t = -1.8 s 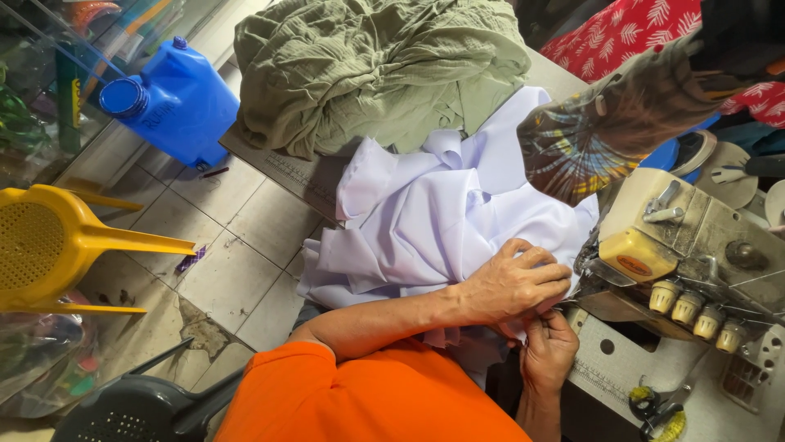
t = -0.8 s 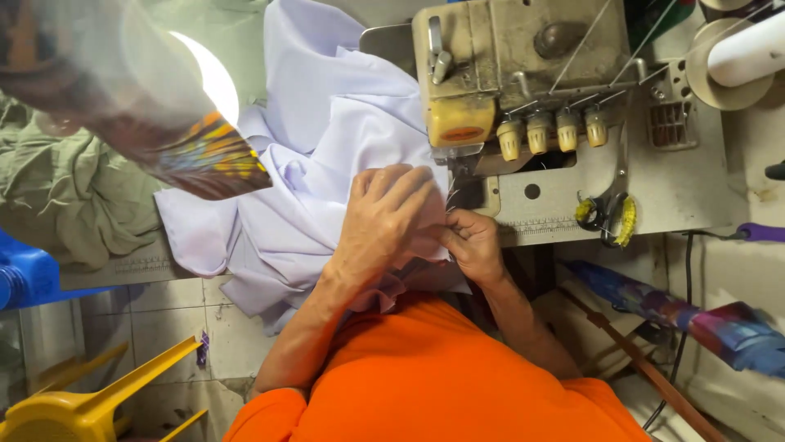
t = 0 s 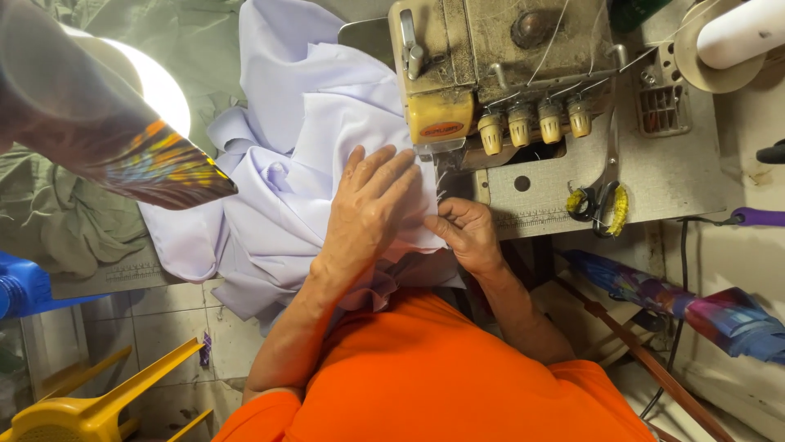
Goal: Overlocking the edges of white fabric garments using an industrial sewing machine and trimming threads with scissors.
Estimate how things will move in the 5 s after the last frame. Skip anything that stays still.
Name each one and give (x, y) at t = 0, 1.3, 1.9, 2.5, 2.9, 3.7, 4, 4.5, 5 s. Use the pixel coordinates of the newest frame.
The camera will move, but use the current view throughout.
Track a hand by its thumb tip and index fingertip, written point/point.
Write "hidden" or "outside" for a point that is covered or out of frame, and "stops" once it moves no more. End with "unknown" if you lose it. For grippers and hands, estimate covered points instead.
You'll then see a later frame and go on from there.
white fabric garment: (307, 172) (312, 171) (310, 167) (303, 163) (291, 153) (267, 196) (270, 202) (260, 223) (259, 230)
scissors with yellow-wrapped black handles: (604, 190) (604, 190) (604, 190) (604, 190) (605, 182) (661, 239) (548, 329) (439, 224) (589, 286)
left hand: (413, 192)/(417, 170) (409, 226)/(422, 210) (406, 212)/(422, 195) (397, 184)/(413, 171) (390, 158)/(410, 152) (374, 143)/(384, 123) (355, 152)/(360, 147) (342, 174)/(348, 158) (387, 227)/(356, 164)
right hand: (424, 217)/(432, 224) (434, 213)/(438, 235) (432, 192)/(434, 214) (537, 182)/(538, 187) (588, 204)/(608, 190) (647, 279)/(667, 230) (560, 350)/(536, 308) (460, 235)/(437, 206) (589, 310)/(580, 254)

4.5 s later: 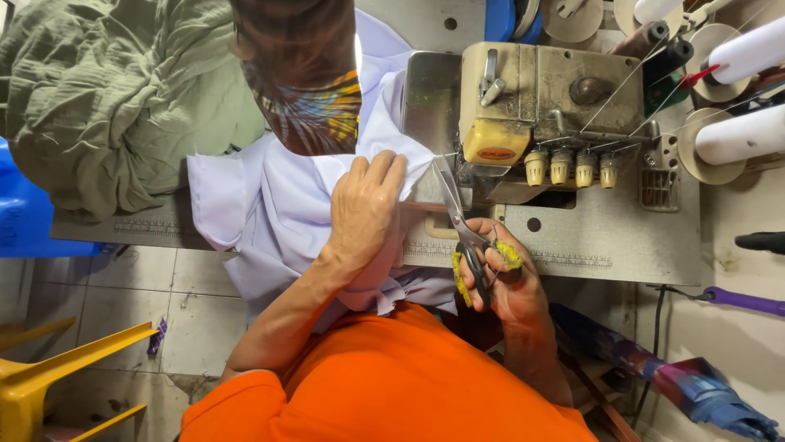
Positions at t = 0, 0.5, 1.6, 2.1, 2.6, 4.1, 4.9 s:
white fabric garment: (304, 203) (303, 208) (291, 198) (289, 197) (271, 209) (332, 219) (307, 203)
scissors with yellow-wrapped black handles: (469, 239) (591, 320) (598, 249) stops
left hand: (391, 175)/(400, 162) (419, 233)/(413, 167) (247, 25)/(256, 30) (236, 142)/(191, 130) (219, 73)/(231, 54) (296, 114)/(302, 87) (296, 261)/(295, 260)
right hand: (491, 251)/(468, 224) (592, 342)/(590, 291) (499, 273)/(505, 259) (387, 275)/(393, 267) (339, 252)/(341, 231) (429, 178)/(423, 193) (425, 162)/(400, 166)

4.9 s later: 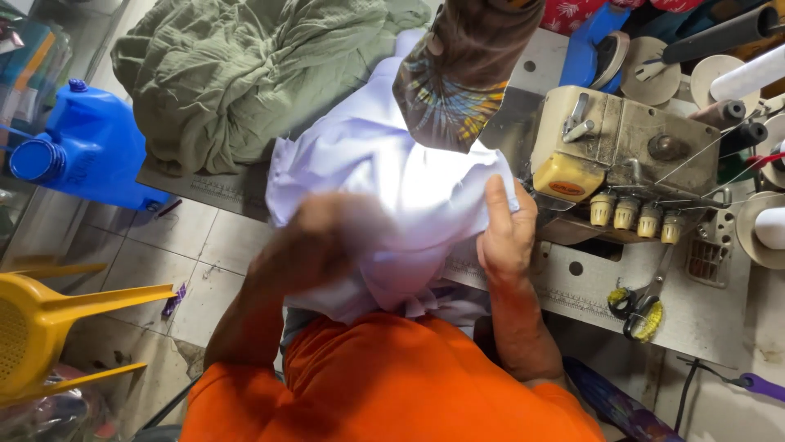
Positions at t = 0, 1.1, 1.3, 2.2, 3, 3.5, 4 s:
white fabric garment: (386, 190) (351, 188) (364, 210) (353, 209) (365, 227) (370, 221) (422, 235)
left hand: (369, 239)/(366, 238) (394, 186)/(393, 188) (378, 204)/(373, 213) (420, 234)/(439, 210) (410, 221)/(403, 214) (438, 224)/(445, 227) (499, 199)/(495, 200)
right hand: (501, 177)/(474, 177) (408, 241)/(399, 243) (438, 230)/(428, 223) (432, 237)/(432, 237) (437, 247)/(442, 250) (453, 269)/(452, 273) (506, 266)/(509, 249)

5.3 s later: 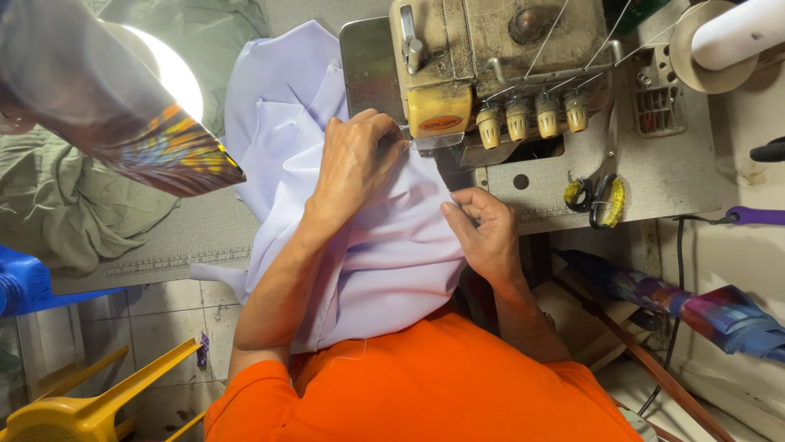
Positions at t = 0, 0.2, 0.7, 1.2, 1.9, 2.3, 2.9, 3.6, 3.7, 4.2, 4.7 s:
white fabric garment: (356, 215) (355, 215) (349, 206) (351, 207) (344, 196) (344, 195) (344, 199) (341, 198) (330, 185) (326, 180) (323, 179)
left hand: (402, 146)/(398, 147) (400, 145)/(399, 144) (360, 185)/(362, 189) (362, 165)/(367, 151) (401, 178)/(419, 172) (400, 161)/(410, 153) (393, 143)/(404, 136) (377, 116)/(393, 100) (408, 169)/(416, 160) (400, 173)/(410, 171) (397, 144)/(409, 144)
right hand: (448, 205)/(447, 199) (445, 203)/(446, 205) (447, 207)/(450, 210) (443, 209)/(445, 216) (442, 208)/(446, 218) (439, 202)/(439, 214) (432, 219)/(437, 231) (420, 219)/(431, 225) (418, 222)/(428, 221) (409, 223)/(428, 213) (409, 210)/(428, 203)

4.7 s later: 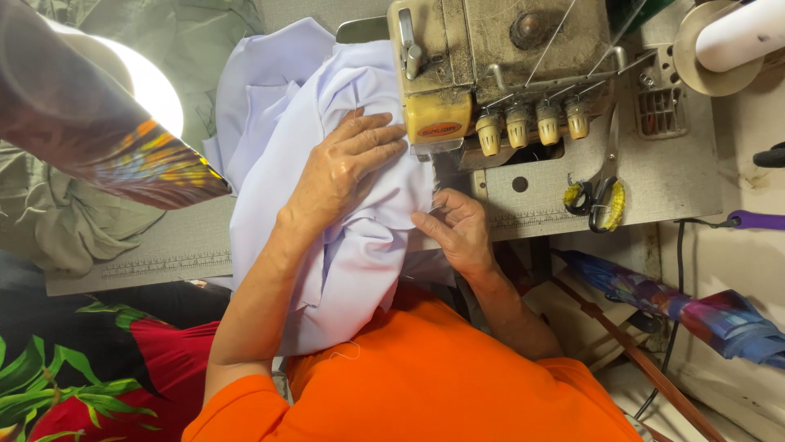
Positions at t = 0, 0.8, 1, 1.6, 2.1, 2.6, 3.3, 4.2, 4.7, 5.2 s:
white fabric garment: (319, 184) (326, 177) (327, 172) (322, 174) (324, 171) (323, 170) (322, 172) (327, 173) (327, 171) (335, 181)
left hand: (394, 149)/(406, 150) (376, 200)/(360, 171) (363, 198)/(370, 182) (403, 212)/(408, 211) (408, 198)/(414, 192) (400, 179)/(406, 176) (395, 162)/(407, 153) (408, 195)/(413, 191) (401, 177)/(414, 170) (360, 176)/(343, 180)
right hand: (406, 214)/(426, 207) (406, 216)/(413, 221) (409, 220)/(414, 229) (409, 212)/(417, 219) (411, 213)/(417, 223) (421, 204)/(428, 204) (428, 203)/(433, 200) (435, 227)/(439, 226) (433, 216)/(440, 213) (433, 220)/(434, 235)

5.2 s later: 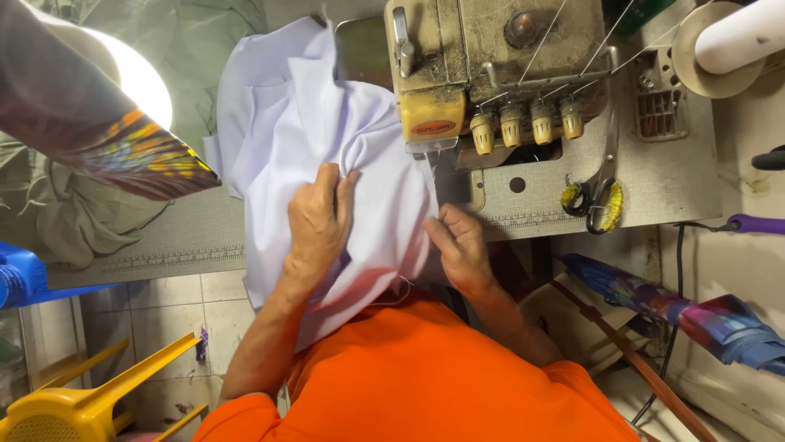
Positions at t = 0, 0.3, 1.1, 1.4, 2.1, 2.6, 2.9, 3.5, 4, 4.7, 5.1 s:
white fabric garment: (331, 178) (337, 185) (325, 176) (323, 171) (321, 163) (318, 164) (314, 165) (310, 163) (304, 161) (295, 167) (295, 177)
scissors with yellow-wrapped black handles: (599, 189) (599, 189) (599, 189) (599, 189) (599, 189) (599, 189) (599, 189) (599, 189) (597, 179) (632, 230) (491, 245)
left hand: (355, 174)/(339, 178) (335, 102)/(325, 113) (395, 183)/(410, 168) (389, 161)/(404, 151) (431, 224)/(442, 198) (390, 212)/(409, 195) (382, 199)/(400, 182) (384, 182)/(399, 162) (363, 138)/(400, 132) (343, 140)/(349, 110) (332, 196)/(335, 195)
right hand: (429, 219)/(430, 234) (435, 222)/(440, 233) (433, 215)/(436, 233) (425, 206)/(430, 229) (438, 224)/(438, 243) (428, 216)/(427, 238) (426, 204)/(426, 225) (497, 178)/(494, 185) (610, 165)/(624, 149) (664, 216)/(648, 197) (469, 216)/(475, 226)

